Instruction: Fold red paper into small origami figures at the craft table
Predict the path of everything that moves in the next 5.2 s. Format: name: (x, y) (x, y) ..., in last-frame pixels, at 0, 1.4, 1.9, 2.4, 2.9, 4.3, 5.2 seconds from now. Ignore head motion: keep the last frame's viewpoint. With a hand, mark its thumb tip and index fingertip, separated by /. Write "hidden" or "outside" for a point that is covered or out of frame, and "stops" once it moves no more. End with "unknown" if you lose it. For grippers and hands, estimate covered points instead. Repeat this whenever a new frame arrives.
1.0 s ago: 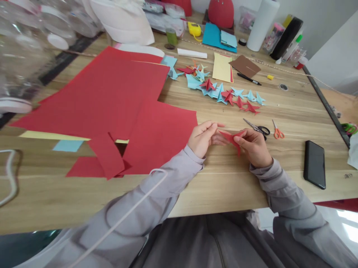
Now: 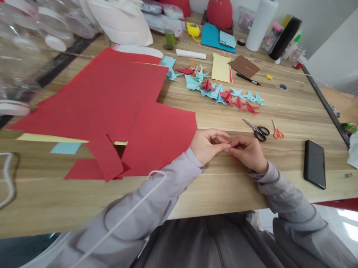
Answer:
small red origami figure: (230, 144) (224, 145) (220, 140) (221, 142) (222, 144) (231, 149) (228, 134)
left hand: (235, 146)/(230, 137) (233, 143)/(226, 136) (230, 137)/(222, 132) (232, 140)/(222, 134) (232, 138)/(224, 137) (233, 148)/(232, 140) (231, 138)/(225, 130)
right hand: (224, 148)/(229, 150) (231, 145)/(231, 154) (230, 140)/(230, 145) (227, 143)/(227, 145) (225, 148)/(227, 147) (228, 143)/(234, 149) (229, 142)/(234, 137)

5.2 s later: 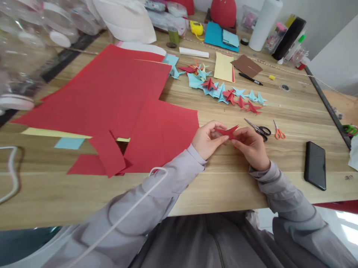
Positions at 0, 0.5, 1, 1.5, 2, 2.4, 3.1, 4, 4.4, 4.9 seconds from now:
left hand: (232, 137)/(227, 129) (230, 141)/(226, 139) (230, 142)/(231, 138) (232, 140)/(230, 138) (236, 142)/(231, 137) (235, 142)/(230, 138) (234, 143)/(231, 138) (236, 142)/(233, 139) (233, 138)/(231, 134) (233, 138)/(233, 132)
right hand: (230, 141)/(235, 136) (231, 142)/(235, 138) (231, 143)/(232, 143) (232, 140)/(235, 136) (232, 143)/(233, 140) (232, 143)/(236, 141) (236, 141)/(239, 138) (235, 141)/(239, 141) (236, 139)/(241, 139) (237, 138)/(241, 138)

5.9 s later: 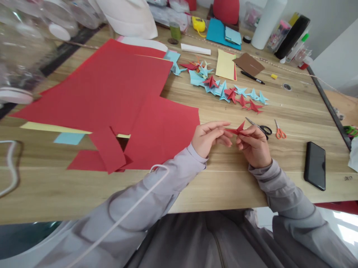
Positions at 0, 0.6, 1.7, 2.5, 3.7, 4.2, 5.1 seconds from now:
small red origami figure: (238, 131) (235, 136) (233, 139) (235, 134) (235, 136) (235, 140) (236, 141)
left hand: (227, 131)/(232, 126) (241, 139)/(236, 140) (241, 141)/(230, 146) (238, 137)/(232, 139) (236, 138)/(232, 138) (235, 134)/(229, 139) (231, 136)/(230, 134)
right hand: (239, 136)/(243, 135) (234, 141)/(237, 141) (237, 138)/(236, 136) (237, 134)/(237, 140) (234, 136)/(234, 142) stops

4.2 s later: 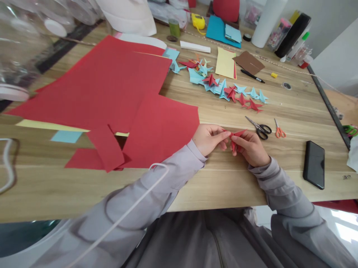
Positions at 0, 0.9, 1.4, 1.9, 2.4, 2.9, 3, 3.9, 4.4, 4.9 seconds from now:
left hand: (235, 133)/(229, 138) (231, 135)/(230, 133) (232, 135)/(229, 137) (230, 136)/(227, 133) (228, 135)/(226, 134) (230, 132)/(227, 133) (233, 132)/(229, 134) (228, 121)/(226, 133) (235, 138)/(230, 138) (233, 134)/(228, 137)

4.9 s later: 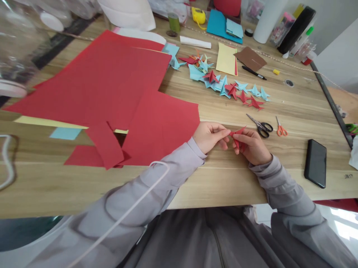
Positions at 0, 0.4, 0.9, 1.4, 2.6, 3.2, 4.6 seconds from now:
left hand: (233, 131)/(229, 135) (233, 131)/(230, 135) (233, 126)/(227, 134) (227, 126)/(227, 134) (231, 136)/(231, 136) (231, 136)/(229, 136) (235, 136)/(232, 135)

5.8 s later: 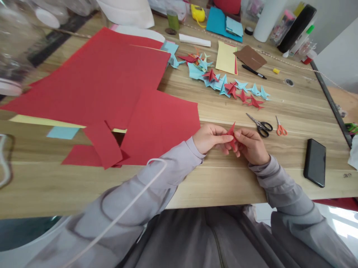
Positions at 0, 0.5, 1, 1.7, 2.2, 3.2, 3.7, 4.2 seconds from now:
small red origami figure: (232, 135) (233, 138) (229, 137) (226, 135) (231, 132) (236, 135) (235, 131) (229, 128)
left hand: (238, 139)/(232, 143) (241, 144)/(235, 147) (237, 141)/(234, 141) (238, 139)/(230, 141) (236, 135)/(233, 137) (239, 133)/(229, 140) (231, 127)/(228, 131) (235, 130)/(227, 129)
right hand: (235, 132)/(234, 143) (234, 135)/(231, 150) (233, 135)/(235, 151) (234, 133)/(234, 149) (238, 127)/(236, 142) (236, 129)/(237, 145) (238, 126)/(238, 143) (250, 126)/(236, 142)

